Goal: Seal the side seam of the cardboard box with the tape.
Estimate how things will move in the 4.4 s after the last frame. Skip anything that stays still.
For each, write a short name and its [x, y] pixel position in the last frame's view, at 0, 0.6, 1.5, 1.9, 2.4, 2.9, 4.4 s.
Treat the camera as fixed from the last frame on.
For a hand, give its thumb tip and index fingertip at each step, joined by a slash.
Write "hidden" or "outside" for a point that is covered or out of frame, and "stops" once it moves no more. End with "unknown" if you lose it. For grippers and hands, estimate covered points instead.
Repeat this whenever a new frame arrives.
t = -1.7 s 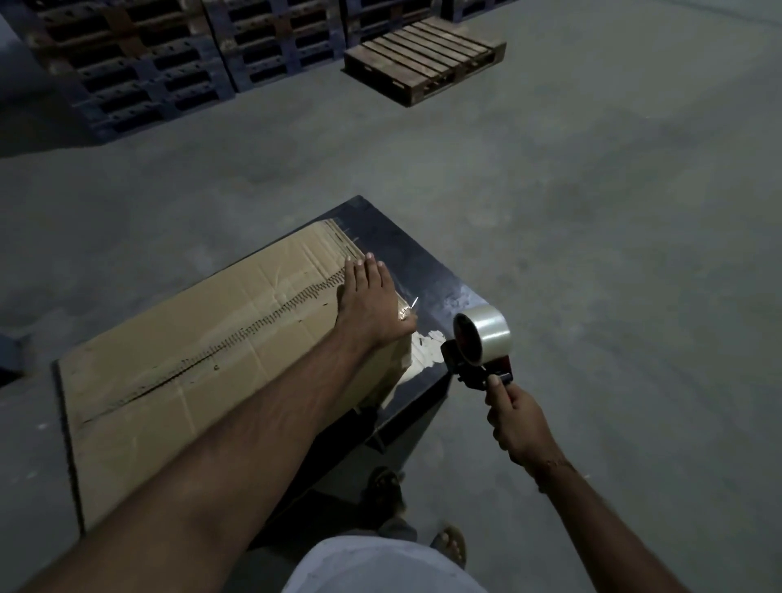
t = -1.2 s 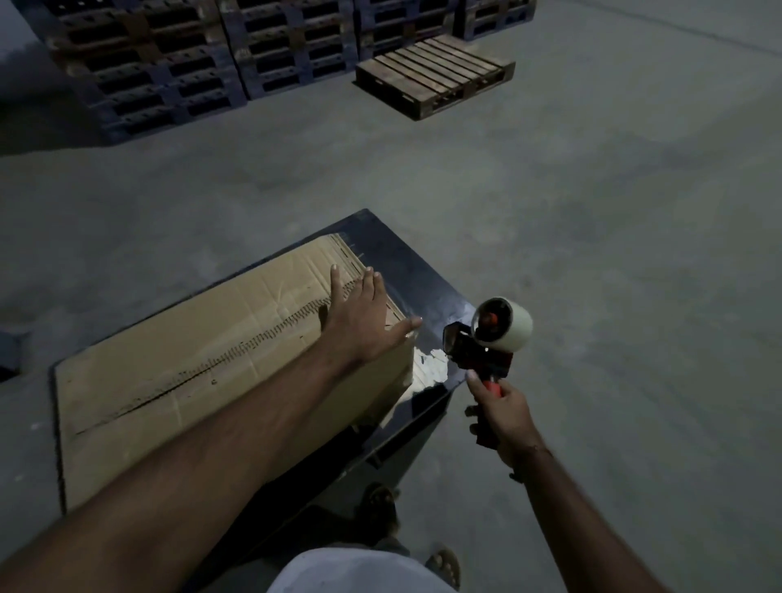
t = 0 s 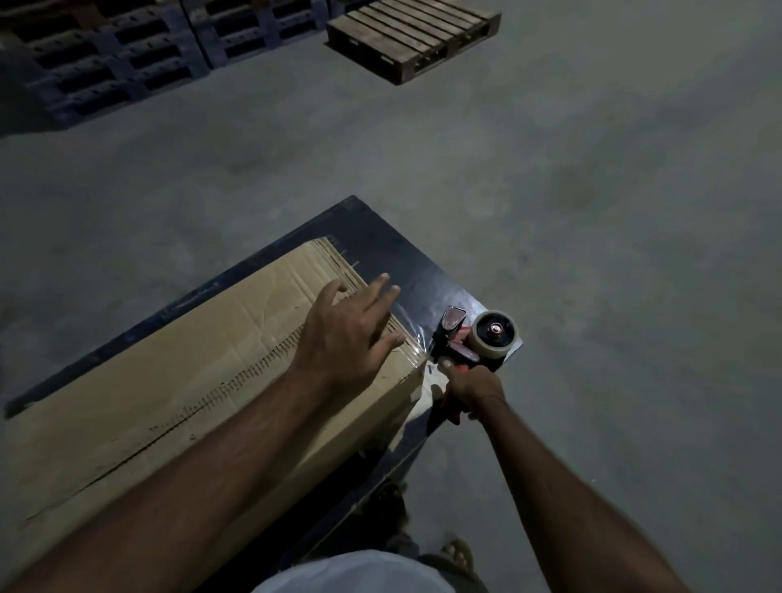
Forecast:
left hand: [404, 333]/[392, 286] [407, 359]/[416, 337] [403, 355]/[413, 343] [400, 349]/[415, 340] [377, 317]/[393, 250] [374, 301]/[374, 225] [351, 239]/[313, 219]
right hand: [442, 361]/[453, 386] [417, 373]/[429, 359] [415, 360]/[419, 359] [416, 360]/[419, 353] [414, 334]/[410, 301] [404, 332]/[391, 316] [409, 296]/[401, 321]

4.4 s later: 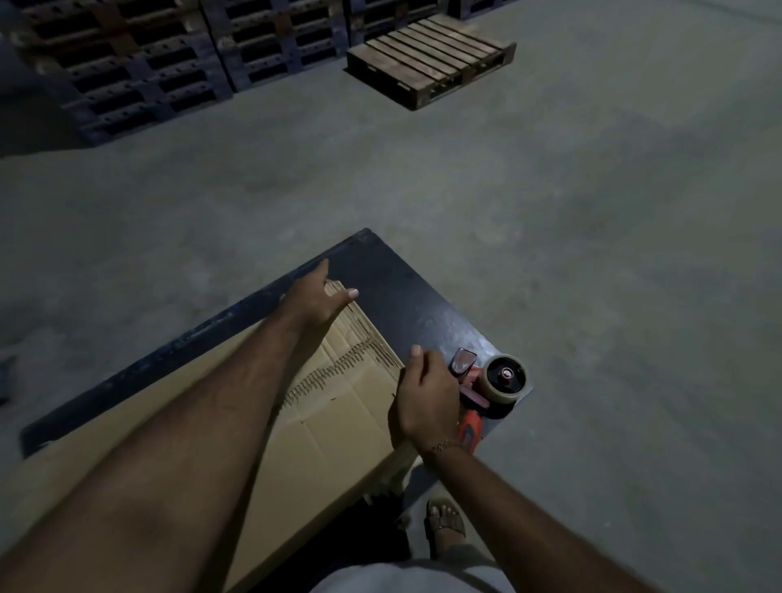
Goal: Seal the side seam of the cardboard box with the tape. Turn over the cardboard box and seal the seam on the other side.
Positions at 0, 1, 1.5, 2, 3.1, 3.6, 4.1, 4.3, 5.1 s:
cardboard box: [263, 459] [263, 459] [263, 459] [263, 459] [273, 487] [311, 444] stops
red and black tape dispenser: [484, 388] [488, 383] [487, 389] [479, 368] outside outside [232, 575] [198, 551] [75, 577]
left hand: [364, 286]/[327, 261] [383, 310]/[344, 272] [324, 288]/[309, 284] [215, 375]/[203, 371] outside outside/[132, 561] [168, 590]/[156, 524] [80, 542]/[63, 523] [53, 592]/[104, 580]
right hand: [419, 348]/[410, 372] [472, 390]/[479, 391] [449, 413]/[454, 423] [466, 377]/[463, 382] outside outside outside outside outside

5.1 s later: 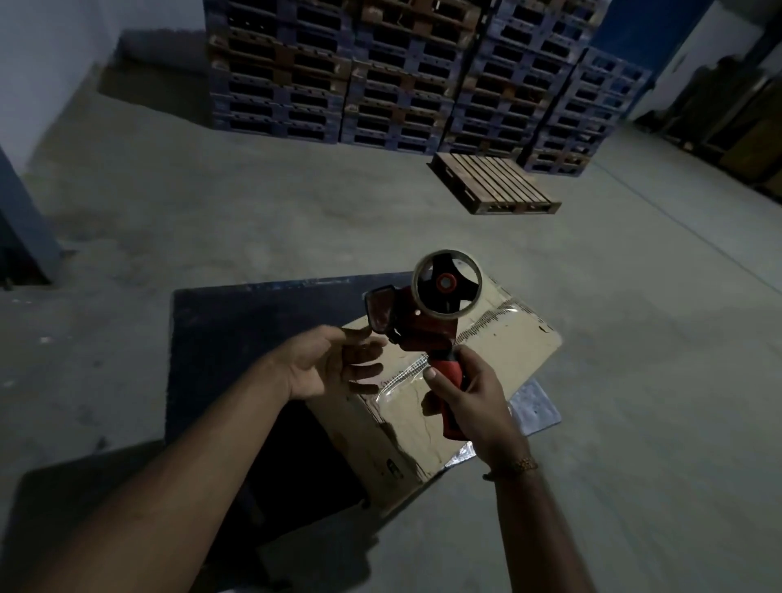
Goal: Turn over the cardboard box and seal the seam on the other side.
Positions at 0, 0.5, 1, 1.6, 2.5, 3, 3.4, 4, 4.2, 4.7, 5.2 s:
red and black tape dispenser: [430, 318] [407, 337] [386, 352] [371, 359] [364, 361] [364, 361] [363, 361] [383, 389] [398, 409] [428, 441] [431, 451]
left hand: [372, 337]/[386, 349] [344, 348]/[354, 349] [340, 330]/[335, 338] [328, 329]/[322, 333] [327, 331]/[297, 318] [332, 335]/[329, 334] [335, 333]/[330, 337] [333, 332]/[323, 337] [333, 332]/[323, 338] [334, 332]/[320, 337] [356, 363]/[321, 326]
right hand: [425, 370]/[428, 352] [445, 343]/[405, 368] [413, 364]/[388, 392] [398, 374]/[379, 399] [393, 377]/[375, 398] [392, 376]/[376, 397] [388, 380]/[376, 400] [406, 412]/[400, 432] [420, 434]/[411, 446] [458, 471]/[442, 488] [463, 484]/[457, 503]

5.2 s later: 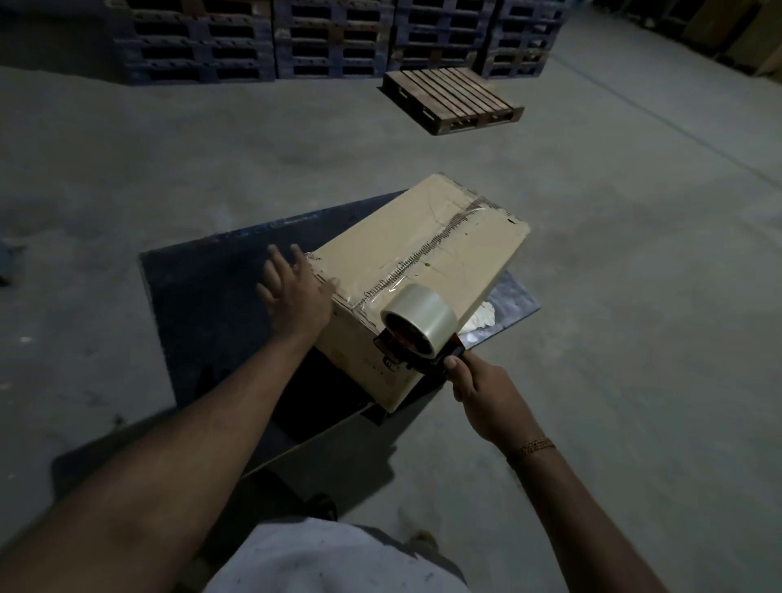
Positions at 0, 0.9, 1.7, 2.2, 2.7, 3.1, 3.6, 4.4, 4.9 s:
red and black tape dispenser: [418, 335] [452, 359] [465, 371] [463, 382] [460, 386] [481, 378] [467, 386] [465, 383] [471, 374]
left hand: [335, 278]/[293, 250] [390, 325]/[333, 284] [389, 324]/[332, 284] [388, 321]/[340, 286] [426, 360]/[359, 301] [435, 356]/[362, 300] [423, 348]/[360, 299] stops
right hand: [449, 353]/[448, 374] [480, 380]/[475, 402] [495, 395]/[483, 415] [494, 406]/[488, 426] [487, 412]/[485, 439] [510, 403]/[496, 436] [496, 408]/[493, 433] [495, 406]/[492, 430] [500, 396]/[503, 427]

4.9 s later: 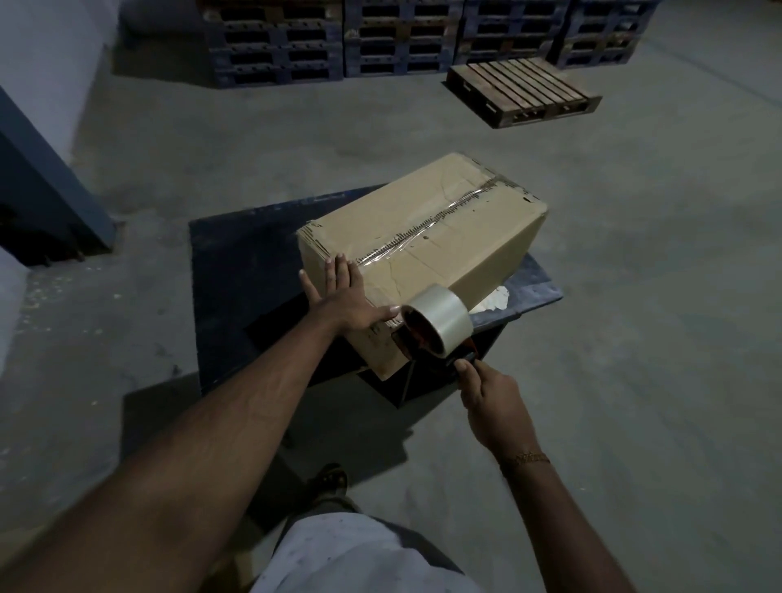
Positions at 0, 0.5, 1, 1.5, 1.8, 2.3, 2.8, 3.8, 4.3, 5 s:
cardboard box: [419, 249] [419, 249] [419, 249] [419, 249] [419, 249] [419, 249] [423, 250] [411, 245] [409, 238] [409, 238]
red and black tape dispenser: [434, 333] [433, 337] [437, 378] [459, 365] [479, 344] [475, 283] [418, 273] [454, 240] [441, 237] [419, 243]
left hand: [400, 310]/[348, 261] [400, 309]/[348, 261] [401, 309]/[348, 261] [412, 323]/[347, 264] [409, 325]/[351, 263] [390, 348]/[356, 257] [349, 293]/[359, 261] [372, 286]/[335, 275] [374, 303]/[329, 279] [350, 261]/[307, 243]
right hand: [460, 357]/[460, 388] [459, 361]/[457, 392] [458, 399]/[455, 416] [476, 390]/[467, 415] [496, 365]/[477, 401] [433, 338]/[453, 326] [392, 323]/[411, 311] [417, 279]/[435, 280] [424, 290]/[438, 276] [428, 288]/[432, 281]

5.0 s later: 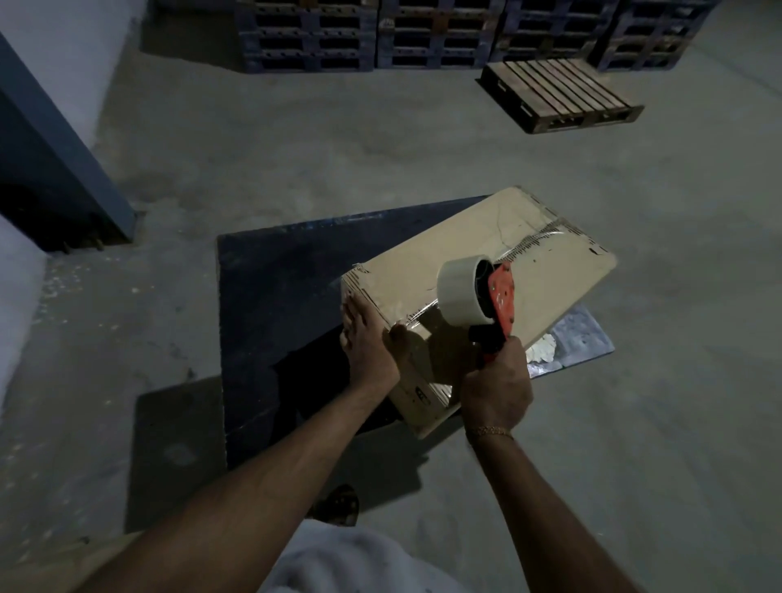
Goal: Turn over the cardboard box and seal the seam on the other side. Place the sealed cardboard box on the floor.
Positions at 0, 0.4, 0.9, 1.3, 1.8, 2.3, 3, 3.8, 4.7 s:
cardboard box: [469, 298] [469, 298] [469, 298] [467, 298] [458, 294] [456, 288] [473, 280] stops
red and black tape dispenser: [480, 307] [480, 308] [481, 307] [481, 307] [459, 293] [436, 271] [332, 241] [287, 335] [295, 341]
left hand: [401, 320]/[353, 294] [394, 313]/[335, 277] [368, 285]/[334, 267] [366, 281]/[353, 285] [340, 256]/[305, 264] [337, 249]/[335, 241] [241, 257]/[250, 249] [206, 271]/[187, 265] [235, 265]/[222, 257]
right hand: [488, 361]/[493, 354] [490, 363]/[493, 355] [490, 365]/[494, 354] [491, 360]/[494, 353] [446, 356]/[458, 333] [420, 314]/[428, 313] [335, 289]/[355, 288] [290, 360]/[302, 367] [278, 372]/[303, 360]

